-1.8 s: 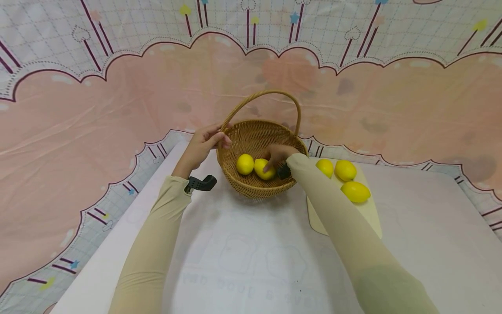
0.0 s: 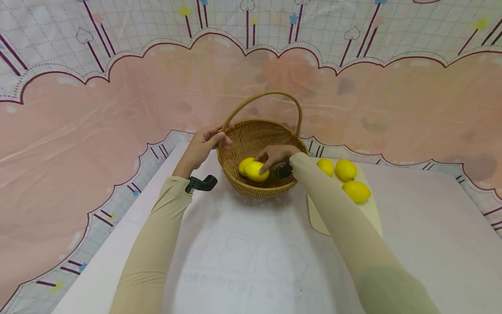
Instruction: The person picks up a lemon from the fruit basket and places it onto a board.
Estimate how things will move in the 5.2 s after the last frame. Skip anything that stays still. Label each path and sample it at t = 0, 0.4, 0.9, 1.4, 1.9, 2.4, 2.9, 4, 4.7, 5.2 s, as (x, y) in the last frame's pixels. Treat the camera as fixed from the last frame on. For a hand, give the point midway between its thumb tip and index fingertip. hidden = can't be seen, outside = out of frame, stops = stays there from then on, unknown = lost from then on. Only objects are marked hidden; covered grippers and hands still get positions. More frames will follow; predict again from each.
yellow lemon: (256, 171) (253, 166) (249, 159) (256, 148) (278, 153) (306, 175) (322, 191) (331, 214) stops
right hand: (251, 168) (249, 164) (244, 158) (252, 147) (274, 153) (301, 175) (318, 191) (325, 212) stops

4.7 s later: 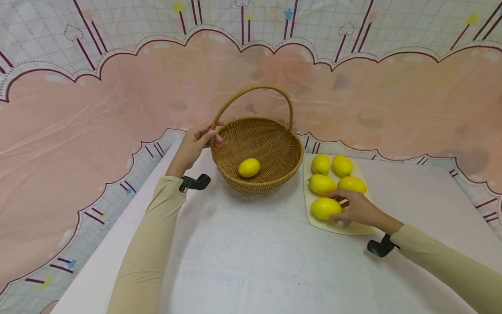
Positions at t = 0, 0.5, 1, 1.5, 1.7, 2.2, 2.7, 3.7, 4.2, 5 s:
right hand: (321, 208) (324, 209) (327, 207) (326, 212) (327, 213) (326, 211) (325, 209) (324, 205) (327, 205) (319, 157)

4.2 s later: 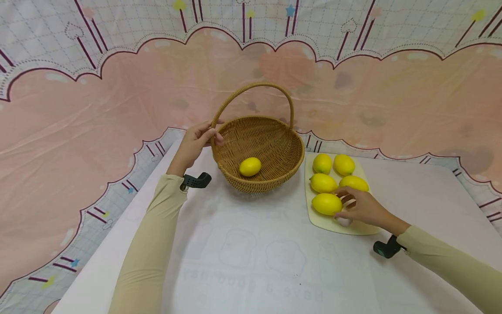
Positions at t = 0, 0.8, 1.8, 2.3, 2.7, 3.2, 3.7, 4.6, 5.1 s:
right hand: (329, 204) (320, 156) (249, 147) (243, 154) (245, 159) (245, 165) (247, 170) (250, 173) (249, 175)

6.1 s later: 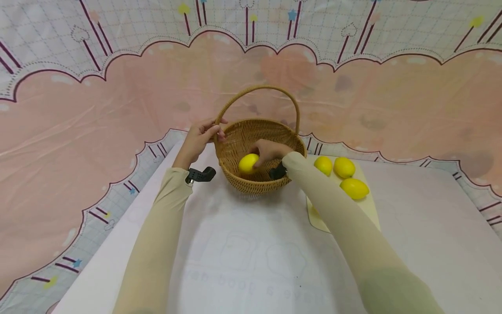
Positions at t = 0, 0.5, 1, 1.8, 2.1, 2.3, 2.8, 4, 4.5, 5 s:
yellow lemon: (249, 164) (261, 150) (284, 152) (342, 177) (357, 189) (362, 194) (363, 205) stops
right hand: (245, 162) (256, 149) (281, 152) (338, 177) (352, 188) (357, 195) (358, 205) (356, 207) (356, 207) (362, 201)

